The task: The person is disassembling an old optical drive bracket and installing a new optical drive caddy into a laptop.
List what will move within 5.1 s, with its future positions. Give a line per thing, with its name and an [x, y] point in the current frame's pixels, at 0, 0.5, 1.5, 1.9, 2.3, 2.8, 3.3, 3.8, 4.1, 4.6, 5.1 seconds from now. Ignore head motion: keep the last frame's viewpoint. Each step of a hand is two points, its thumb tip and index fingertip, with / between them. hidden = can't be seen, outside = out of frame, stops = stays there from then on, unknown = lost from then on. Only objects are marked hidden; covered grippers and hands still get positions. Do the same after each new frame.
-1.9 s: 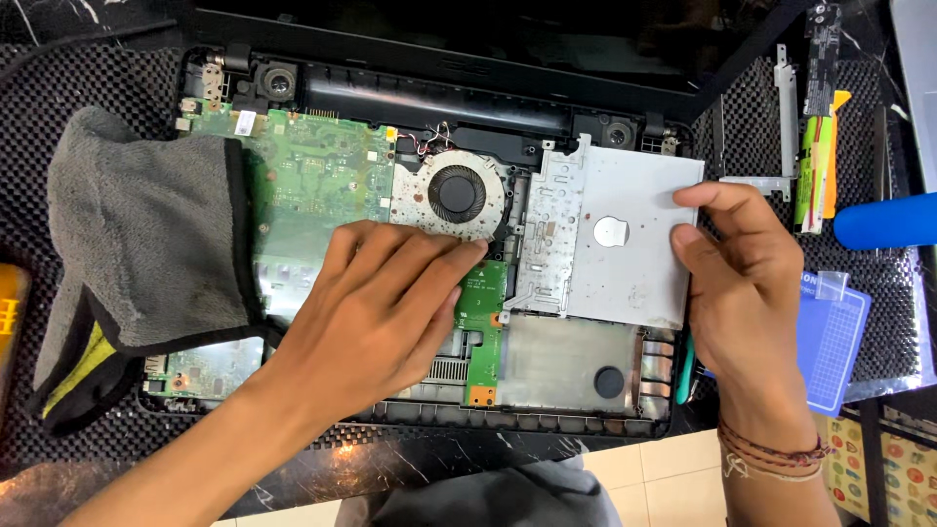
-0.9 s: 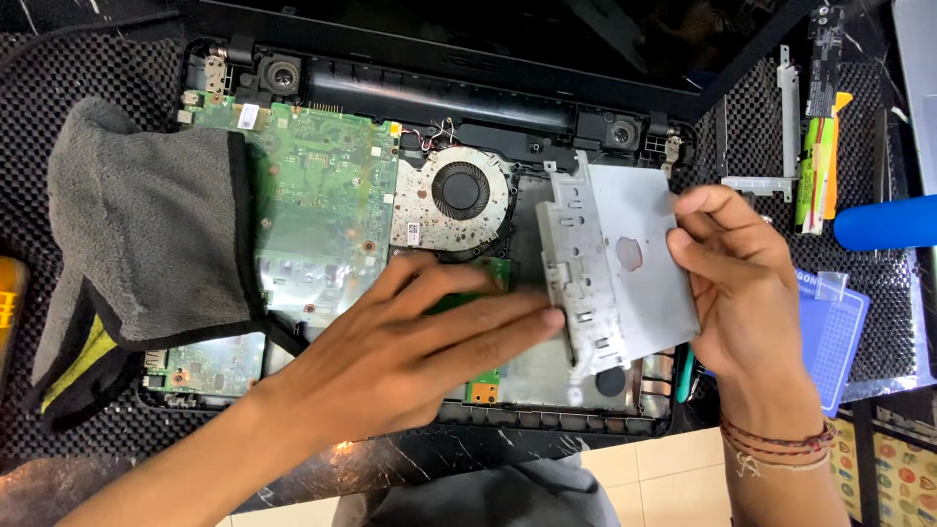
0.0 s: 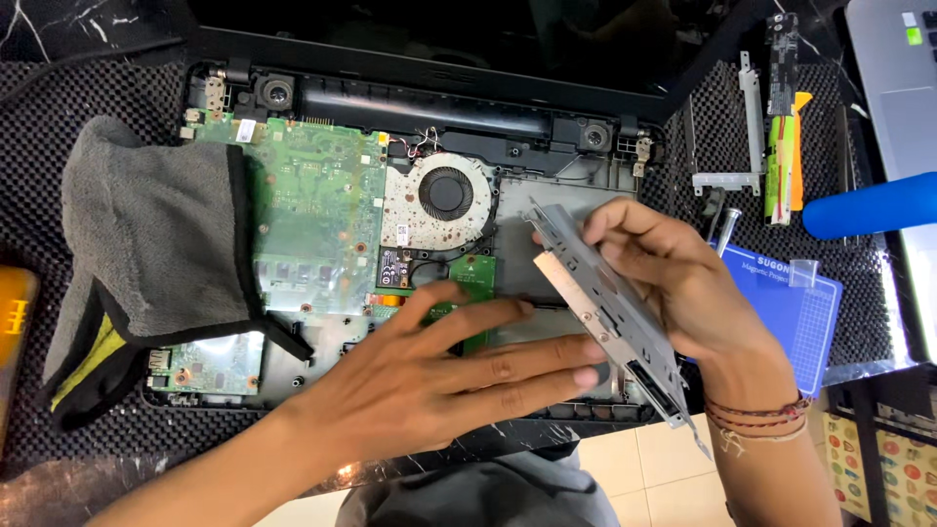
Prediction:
silver metal optical drive caddy: [612, 315] [606, 230] [589, 229] [579, 228] [579, 230] [581, 231] [581, 230] [576, 231] stops
left hand: [521, 367]/[588, 365] [485, 312]/[496, 258] [489, 316]/[495, 295] [494, 314]/[490, 297] [490, 318]/[491, 297] [504, 316]/[500, 263] [513, 332]/[497, 222] [511, 341]/[496, 218] [512, 343]/[496, 213] [513, 325]/[482, 196] [510, 315]/[486, 205]
right hand: [603, 250]/[593, 243] [680, 218]/[664, 204] [666, 217]/[664, 173] [628, 223]/[645, 182] [601, 225]/[653, 162] [591, 230]/[643, 175] [566, 250]/[629, 174] [556, 244]/[597, 197] [552, 242]/[592, 208] [616, 246]/[613, 217] [610, 263]/[644, 221]

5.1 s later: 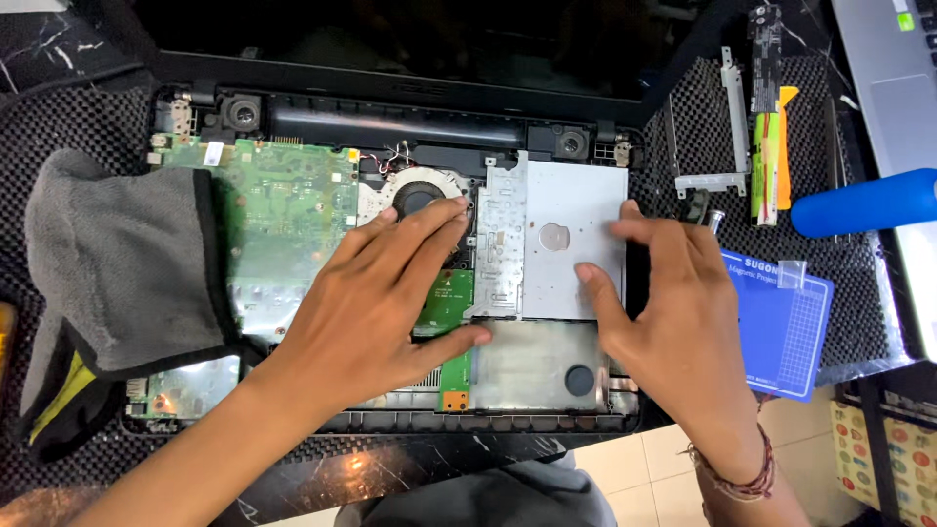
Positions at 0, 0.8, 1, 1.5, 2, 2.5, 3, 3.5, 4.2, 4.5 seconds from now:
left hand: [488, 331]/[459, 221] [485, 335]/[456, 219] [473, 348]/[457, 219] [470, 348]/[457, 222] [452, 310]/[458, 227] [479, 315]/[488, 240] [687, 335]/[738, 297] [731, 339]/[770, 306] [688, 327]/[707, 324] [642, 324]/[640, 319]
right hand: [590, 274]/[622, 230] [557, 231]/[589, 189] [557, 230]/[580, 195] [569, 224]/[602, 202] [500, 298]/[502, 257] [514, 287]/[508, 253] [740, 339]/[744, 329] [762, 331]/[766, 332] [715, 349]/[674, 311] [691, 316]/[701, 294]

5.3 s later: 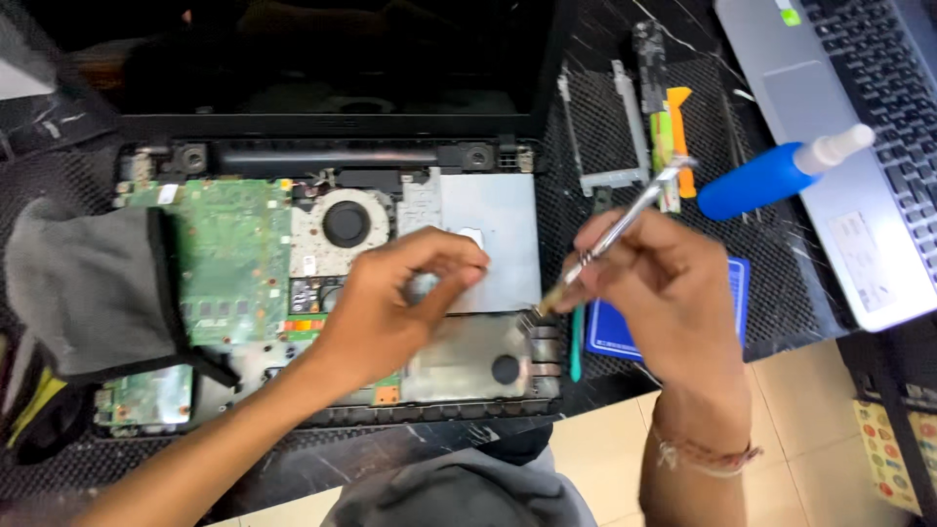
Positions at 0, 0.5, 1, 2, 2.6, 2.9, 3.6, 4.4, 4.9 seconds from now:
silver precision screwdriver: [609, 239] [492, 156] [478, 184] [478, 195] [474, 199] [471, 188] [475, 182] [477, 188] [481, 190]
tiny black screw: hidden hidden [355, 247] [351, 254] [350, 255] [356, 260] stops
left hand: [473, 279]/[482, 264] [329, 239]/[353, 222] [352, 266]/[335, 243] [343, 261]/[338, 242] [340, 261]/[339, 248] [343, 264]/[344, 254] [354, 271]/[355, 258] [350, 273]/[348, 254] [348, 271]/[346, 257]
right hand: [581, 265]/[572, 241] [481, 151]/[476, 143] [468, 178]/[464, 171] [469, 190]/[465, 186] [454, 194]/[458, 191] [449, 191]/[474, 131] [468, 178]/[526, 85] [475, 183]/[534, 92] [475, 183]/[535, 96]

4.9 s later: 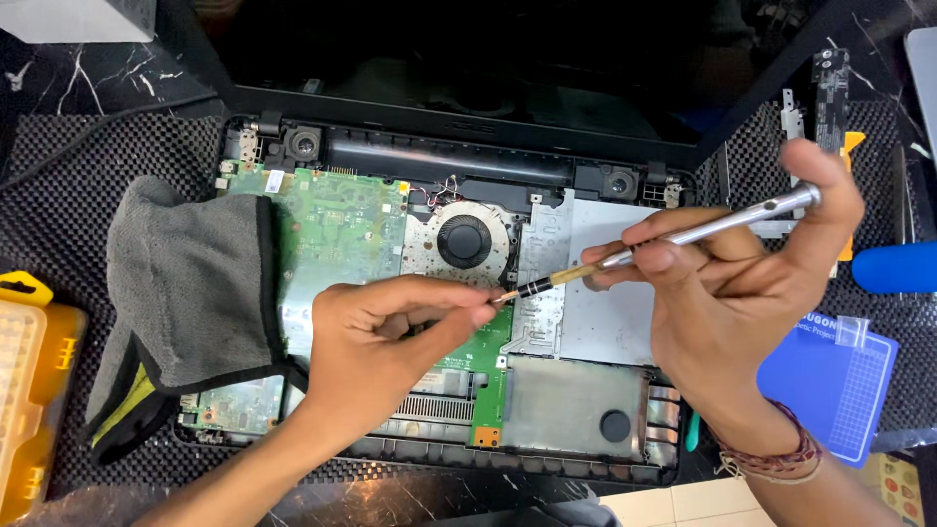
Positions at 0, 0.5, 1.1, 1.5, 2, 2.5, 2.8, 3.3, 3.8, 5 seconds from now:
silver precision screwdriver: [657, 246] [684, 246] [647, 261] [611, 277] [597, 283] [597, 283] [596, 287] [628, 271] [636, 285] [599, 315]
tiny black screw: [492, 302] [514, 312] [517, 343] [504, 360] [496, 361] [495, 355] [493, 358] [500, 356] [496, 356] [489, 361]
left hand: [484, 315]/[486, 299] [468, 291]/[464, 269] [384, 284]/[395, 290] [424, 292]/[442, 315] [443, 298]/[464, 314] [446, 302]/[465, 315] [470, 328]/[478, 331] [499, 369]/[500, 345] [498, 365]/[495, 357] [439, 299]/[479, 293]
right hand: [660, 241]/[787, 158] [678, 245]/[858, 150] [630, 271]/[777, 188] [580, 297]/[710, 189] [563, 295]/[689, 205] [567, 293]/[693, 209] [567, 299]/[686, 211] [614, 263]/[738, 189] [616, 280]/[756, 226] [589, 324]/[694, 279]

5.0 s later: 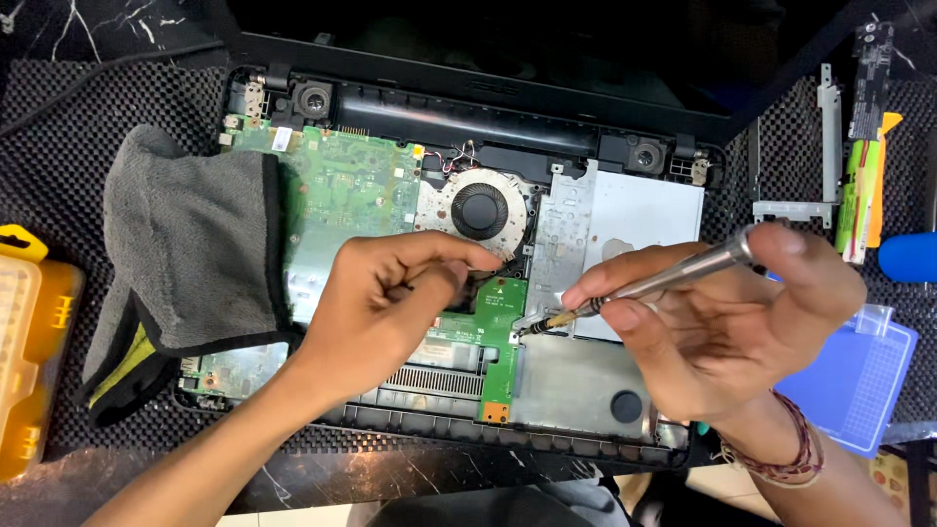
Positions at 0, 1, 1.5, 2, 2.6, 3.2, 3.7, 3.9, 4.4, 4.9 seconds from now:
silver precision screwdriver: [637, 288] [634, 292] [638, 289] [633, 292] [634, 305] [641, 300] [673, 281] [688, 267] [679, 263] [652, 290]
left hand: [457, 270]/[499, 266] [460, 270]/[500, 275] [465, 274]/[503, 278] [469, 283]/[504, 287] [497, 350]/[504, 335] [502, 349]/[505, 333] [505, 342]/[509, 332] [510, 337]/[513, 327] [509, 334]/[511, 325] [489, 344]/[518, 326]
right hand: [620, 300]/[757, 248] [613, 306]/[748, 251] [617, 304]/[751, 253] [609, 304]/[746, 251] [610, 307]/[742, 271] [624, 305]/[762, 269] [655, 287]/[820, 221] [668, 267]/[849, 208] [651, 279]/[834, 200] [629, 303]/[775, 250]

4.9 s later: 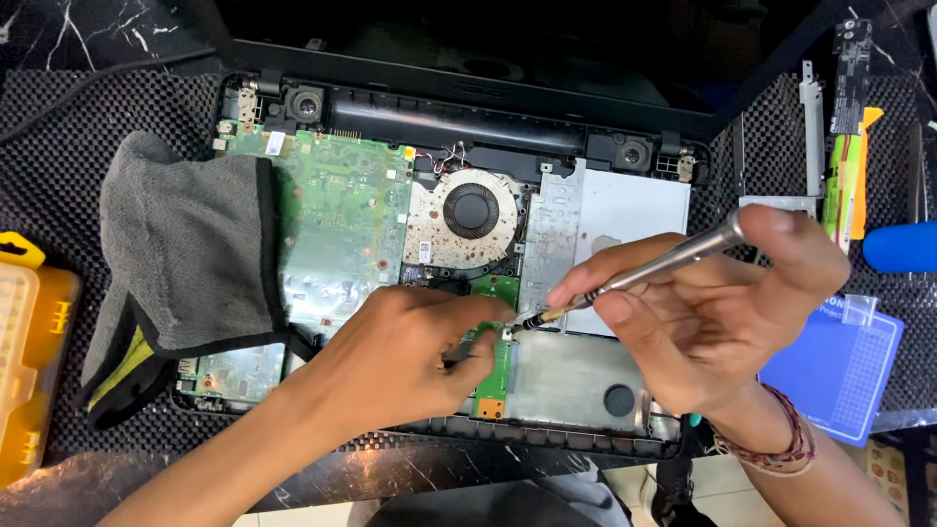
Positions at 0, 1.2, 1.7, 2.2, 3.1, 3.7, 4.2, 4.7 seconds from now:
silver precision screwdriver: [630, 278] [618, 300] [618, 309] [618, 306] [572, 342] [562, 351] [627, 296] [665, 228]
left hand: [480, 339]/[508, 320] [477, 344]/[501, 331] [483, 347]/[504, 329] [499, 348]/[496, 330] [488, 348]/[491, 340] [502, 351]/[496, 337] [504, 359]/[499, 328] [516, 344]/[517, 318]
right hand: [611, 293]/[739, 234] [625, 304]/[648, 302] [692, 297]/[558, 318] [681, 297]/[562, 312] [611, 351]/[532, 331] [561, 367]/[543, 341] [578, 303]/[685, 247] [653, 245]/[804, 144]

